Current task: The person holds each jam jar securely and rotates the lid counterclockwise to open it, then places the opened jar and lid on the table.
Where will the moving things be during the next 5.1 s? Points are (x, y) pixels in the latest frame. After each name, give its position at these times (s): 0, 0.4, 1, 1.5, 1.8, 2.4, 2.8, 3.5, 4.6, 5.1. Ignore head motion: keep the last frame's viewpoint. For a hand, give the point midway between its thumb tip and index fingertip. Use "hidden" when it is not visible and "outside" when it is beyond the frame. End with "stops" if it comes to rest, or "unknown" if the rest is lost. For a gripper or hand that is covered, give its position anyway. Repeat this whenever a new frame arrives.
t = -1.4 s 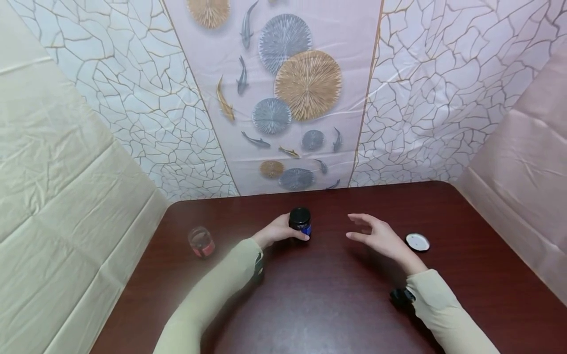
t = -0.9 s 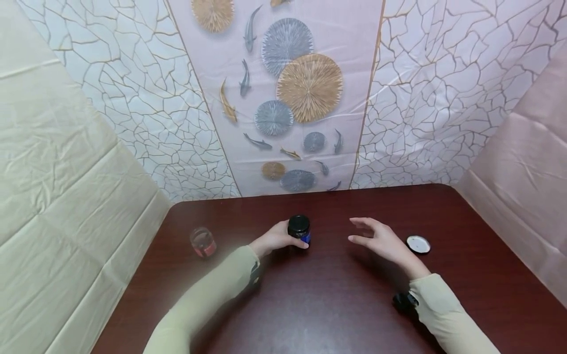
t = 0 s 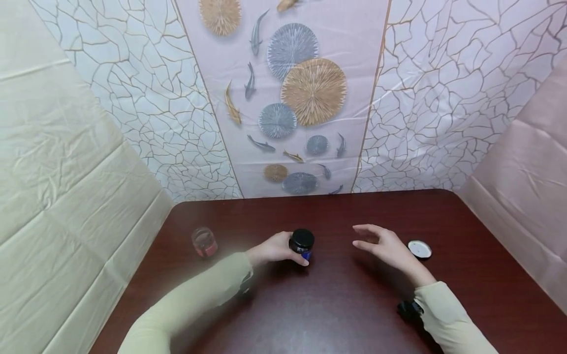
blue-labeled jam jar with black lid: (301, 245) (301, 235) (289, 201) (279, 175) (275, 169) (285, 185) (297, 203) (302, 217) (304, 222) (308, 228)
left hand: (313, 253) (312, 245) (303, 209) (296, 182) (294, 178) (303, 189) (314, 210) (317, 224) (318, 229) (320, 234)
right hand: (358, 234) (360, 237) (360, 238) (360, 239) (359, 239) (358, 240) (357, 239) (353, 236) (334, 222) (332, 226)

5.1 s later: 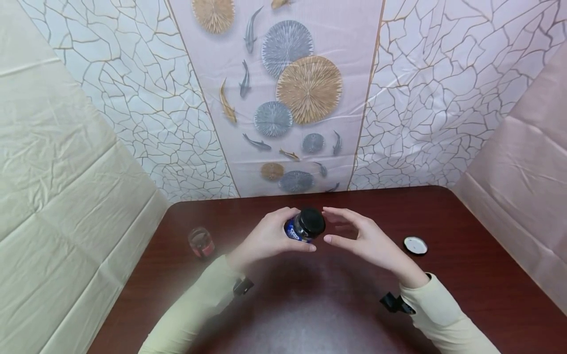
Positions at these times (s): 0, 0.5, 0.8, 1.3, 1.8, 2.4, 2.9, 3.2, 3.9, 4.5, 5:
blue-labeled jam jar with black lid: (305, 226) (308, 229) (312, 231) (318, 233) (320, 237) (319, 237) (313, 235) (315, 238) (316, 240) (317, 240) (312, 228)
left hand: (317, 232) (320, 236) (323, 239) (331, 241) (334, 245) (332, 243) (324, 242) (326, 246) (330, 246) (330, 245) (323, 232)
right hand: (329, 224) (323, 226) (320, 226) (320, 227) (320, 231) (321, 230) (321, 226) (321, 229) (324, 228) (322, 227) (317, 218)

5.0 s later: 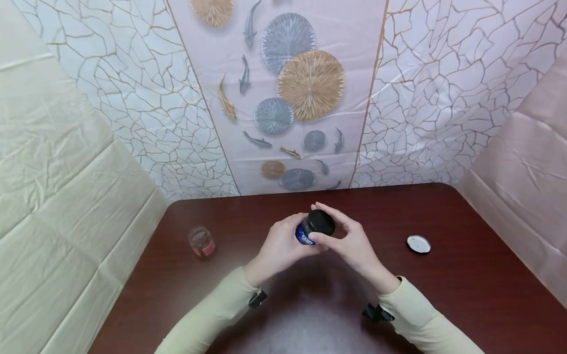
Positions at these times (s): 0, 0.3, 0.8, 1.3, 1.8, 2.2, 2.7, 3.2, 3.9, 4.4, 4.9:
blue-labeled jam jar with black lid: (315, 228) (317, 231) (320, 235) (320, 240) (319, 243) (319, 235) (321, 230) (321, 230) (324, 238) (321, 245) (312, 234)
left hand: (325, 232) (327, 236) (334, 243) (336, 247) (333, 250) (334, 242) (331, 237) (333, 238) (337, 247) (334, 254) (328, 241)
right hand: (319, 218) (321, 223) (324, 226) (326, 230) (323, 228) (327, 222) (322, 220) (323, 222) (325, 228) (321, 233) (321, 222)

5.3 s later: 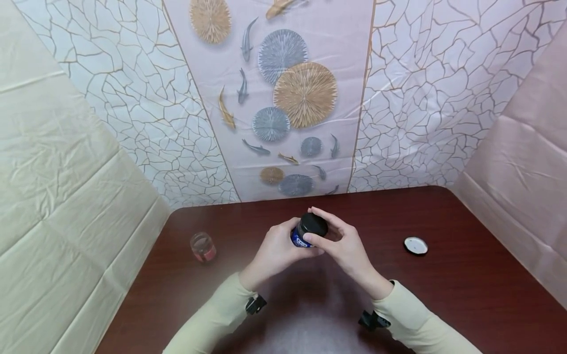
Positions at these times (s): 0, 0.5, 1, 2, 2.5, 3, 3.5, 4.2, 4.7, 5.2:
blue-labeled jam jar with black lid: (308, 231) (308, 236) (310, 239) (313, 242) (310, 230) (309, 234) (310, 236) (305, 243) (308, 246) (306, 232)
left hand: (321, 239) (322, 243) (324, 246) (328, 249) (321, 235) (323, 241) (325, 243) (321, 249) (323, 254) (317, 233)
right hand: (314, 221) (314, 224) (314, 226) (316, 227) (317, 221) (316, 224) (314, 227) (310, 232) (310, 241) (311, 229)

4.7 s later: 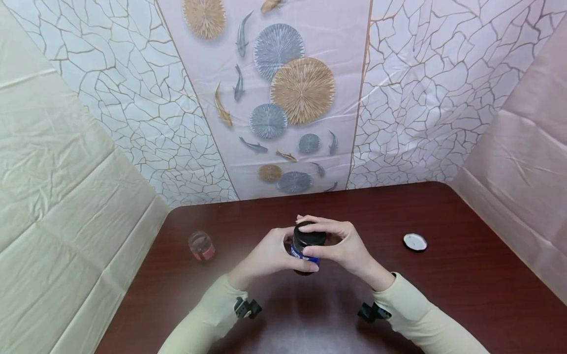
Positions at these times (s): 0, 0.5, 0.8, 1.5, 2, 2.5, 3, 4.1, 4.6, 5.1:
blue-labeled jam jar with black lid: (307, 245) (304, 231) (306, 230) (307, 233) (307, 234) (306, 232) (308, 231) (314, 232) (316, 241) (312, 235)
left hand: (322, 252) (315, 232) (317, 232) (320, 242) (323, 242) (320, 237) (318, 233) (325, 237) (329, 247) (326, 243)
right hand: (308, 239) (309, 228) (309, 224) (309, 230) (310, 232) (312, 220) (307, 220) (310, 222) (309, 226) (313, 219)

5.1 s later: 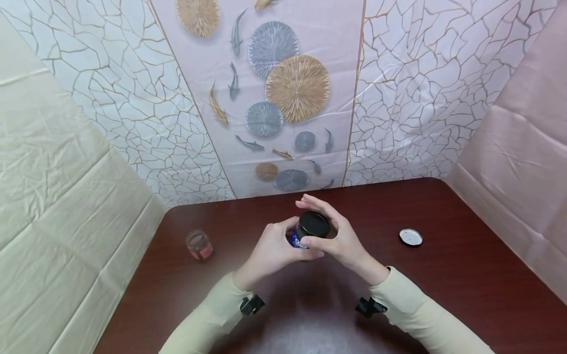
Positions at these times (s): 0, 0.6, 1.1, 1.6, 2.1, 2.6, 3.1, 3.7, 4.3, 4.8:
blue-labeled jam jar with black lid: (308, 232) (303, 228) (302, 231) (304, 238) (303, 239) (299, 232) (300, 233) (304, 241) (306, 249) (307, 248)
left hand: (323, 240) (316, 233) (316, 238) (319, 245) (316, 245) (309, 236) (310, 238) (317, 247) (319, 254) (319, 254)
right hand: (309, 216) (313, 219) (313, 222) (315, 228) (314, 231) (312, 225) (310, 225) (315, 233) (317, 242) (313, 241)

